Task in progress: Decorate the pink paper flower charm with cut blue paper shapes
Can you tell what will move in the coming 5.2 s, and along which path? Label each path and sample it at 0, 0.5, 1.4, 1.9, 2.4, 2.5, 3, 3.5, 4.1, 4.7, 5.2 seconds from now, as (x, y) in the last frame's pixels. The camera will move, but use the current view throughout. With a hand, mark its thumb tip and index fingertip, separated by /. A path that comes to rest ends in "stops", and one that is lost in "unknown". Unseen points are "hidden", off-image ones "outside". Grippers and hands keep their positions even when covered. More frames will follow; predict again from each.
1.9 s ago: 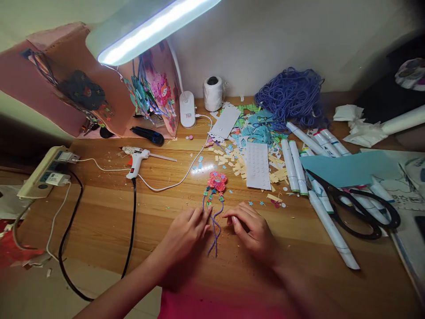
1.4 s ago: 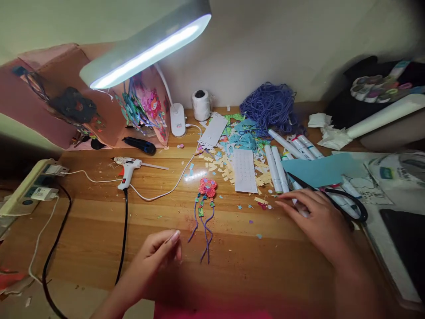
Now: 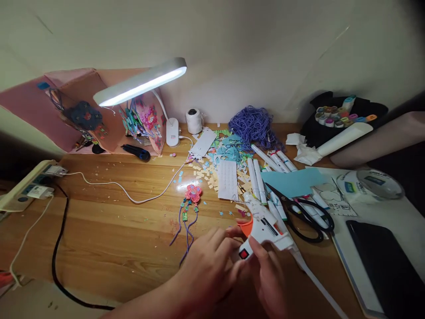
white hot glue gun: (263, 229) (273, 238) (246, 214) (227, 223) (223, 226) (228, 224) (223, 227) (221, 230) (222, 230) stops
small blue paper cutout: (221, 214) (220, 216) (218, 221) (201, 238) (197, 247) (195, 240) (179, 216) (177, 214) (177, 216) stops
left hand: (237, 251)/(240, 250) (221, 214)/(219, 218) (214, 220)/(214, 226) (201, 233)/(201, 248) (197, 241)/(195, 252) (194, 235)/(192, 245) (177, 217)/(180, 224) (176, 218)/(178, 223) (175, 221)/(180, 225) stops
right hand: (248, 245)/(236, 243) (256, 243)/(247, 253) (220, 222)/(225, 220) (205, 235)/(212, 221) (202, 244)/(207, 225) (206, 238)/(211, 225) (209, 238)/(207, 242) (208, 244)/(212, 261) (208, 243)/(216, 260) (209, 243)/(217, 265) (210, 244)/(216, 260)

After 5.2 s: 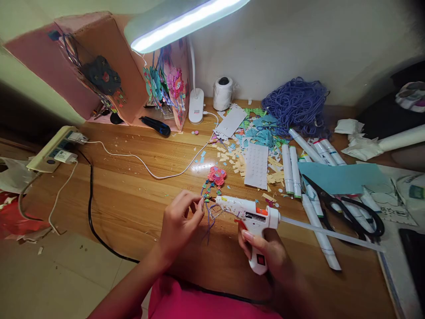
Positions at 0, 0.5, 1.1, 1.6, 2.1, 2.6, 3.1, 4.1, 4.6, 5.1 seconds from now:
white hot glue gun: (254, 219) (250, 211) (139, 139) (143, 140) stops
small blue paper cutout: (203, 198) (184, 191) (69, 233) hidden hidden hidden hidden (216, 203) stops
left hand: (201, 203)/(206, 205) (181, 199)/(185, 196) (65, 242)/(68, 246) (208, 209)/(210, 205) (214, 204)/(214, 201) (215, 202)/(211, 203) (214, 201)/(211, 205) (211, 211)/(215, 207) (211, 214)/(217, 207) (210, 216)/(217, 208)
right hand: (241, 229)/(244, 245) (238, 220)/(229, 222) (123, 142)/(125, 144) (240, 180)/(233, 185) (252, 190)/(244, 194) (253, 188)/(244, 193) (235, 202)/(227, 198) (226, 207)/(220, 200) (226, 205)/(220, 198) (226, 207)/(221, 202)

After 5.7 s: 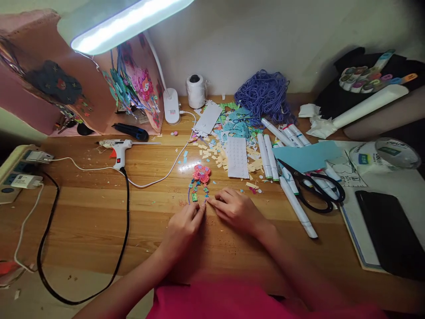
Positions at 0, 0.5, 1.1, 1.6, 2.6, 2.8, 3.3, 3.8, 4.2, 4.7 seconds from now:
white hot glue gun: (120, 149) (120, 149) (120, 149) (120, 149) (120, 149) (120, 149) (111, 150) (204, 197) (238, 191) (236, 196)
small blue paper cutout: (250, 217) (250, 217) (251, 216) (247, 214) (174, 200) (174, 200) (174, 200) (174, 200) (174, 200) (171, 197)
left hand: (199, 215)/(205, 206) (221, 245)/(223, 271) (240, 231)/(242, 238) (242, 215)/(244, 218) (122, 182)/(117, 178) (127, 169)/(117, 167) (116, 173)/(113, 178) (186, 234)/(192, 226) (176, 204)/(178, 204) (173, 201)/(177, 203)
right hand: (215, 205)/(209, 201) (252, 205)/(249, 207) (254, 216)/(254, 219) (248, 210)/(247, 213) (223, 215)/(225, 219) (216, 219)/(218, 224) (200, 233)/(198, 236) (194, 210)/(187, 205) (221, 201)/(217, 198) (218, 206)/(214, 201)

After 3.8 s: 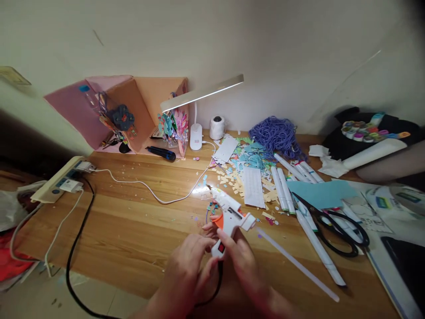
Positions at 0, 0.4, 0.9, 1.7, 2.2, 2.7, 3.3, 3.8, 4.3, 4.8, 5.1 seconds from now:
white hot glue gun: (229, 217) (261, 216) (259, 221) (231, 232) (232, 232) (231, 232) (231, 232) (187, 206) (148, 174) (152, 175) (152, 175)
small blue paper cutout: (195, 218) (195, 218) (193, 214) (192, 208) (194, 210) (194, 210) (192, 211) (134, 218) (121, 244) (212, 239) (220, 253)
left hand: (211, 251)/(217, 244) (197, 222)/(198, 224) (194, 219)/(197, 222) (191, 208)/(190, 209) (194, 209)/(194, 211) (194, 210)/(194, 211) (193, 211)/(194, 213) (129, 224)/(126, 221) (120, 248)/(116, 250) (208, 238)/(211, 244) (219, 252)/(216, 260)
right hand: (222, 228)/(212, 223) (245, 223)/(239, 221) (242, 227)/(236, 224) (220, 245)/(221, 261) (221, 246)/(224, 262) (221, 245)/(226, 264) (220, 247)/(226, 267) (174, 227)/(173, 223) (140, 181)/(141, 182) (218, 238)/(217, 240) (225, 248)/(223, 252)

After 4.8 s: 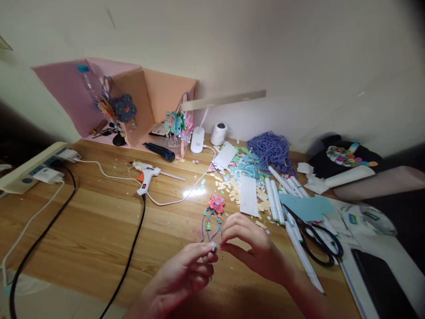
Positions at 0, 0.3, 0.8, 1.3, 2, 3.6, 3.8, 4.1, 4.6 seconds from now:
small blue paper cutout: (214, 246) (225, 262) hidden hidden hidden (204, 217) stops
left hand: (213, 246)/(214, 252) (225, 261)/(220, 270) (216, 249)/(221, 264) (204, 246)/(207, 227) (204, 248)/(208, 229) (172, 249)/(180, 271) unknown
right hand: (222, 246)/(222, 248) (231, 258)/(230, 262) (227, 245)/(227, 251) (208, 218)/(208, 220) (207, 218)/(207, 221) (229, 198)/(226, 197) (230, 203)/(226, 202) (235, 228)/(233, 234) (238, 235)/(236, 241)

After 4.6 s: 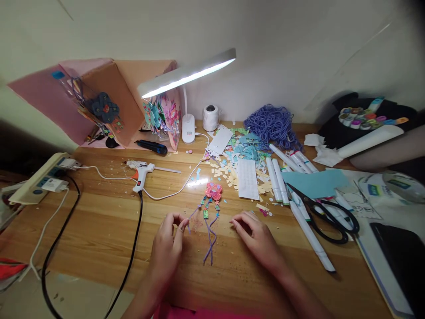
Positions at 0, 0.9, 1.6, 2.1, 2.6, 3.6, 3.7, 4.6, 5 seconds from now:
pink paper flower charm with yarn tails: (213, 191) (217, 190) (217, 198) (211, 199) stops
left hand: (185, 219)/(185, 224) (190, 213)/(185, 206) (221, 189)/(216, 188) (213, 189)/(209, 188) (214, 189)/(211, 187) (210, 203)/(209, 203) (210, 203)/(209, 203) (211, 205)/(208, 205) (211, 207)/(209, 207)
right hand: (234, 221)/(233, 227) (308, 199)/(306, 203) (235, 232)/(235, 241) (220, 206)/(219, 196) (209, 202)/(209, 197) stops

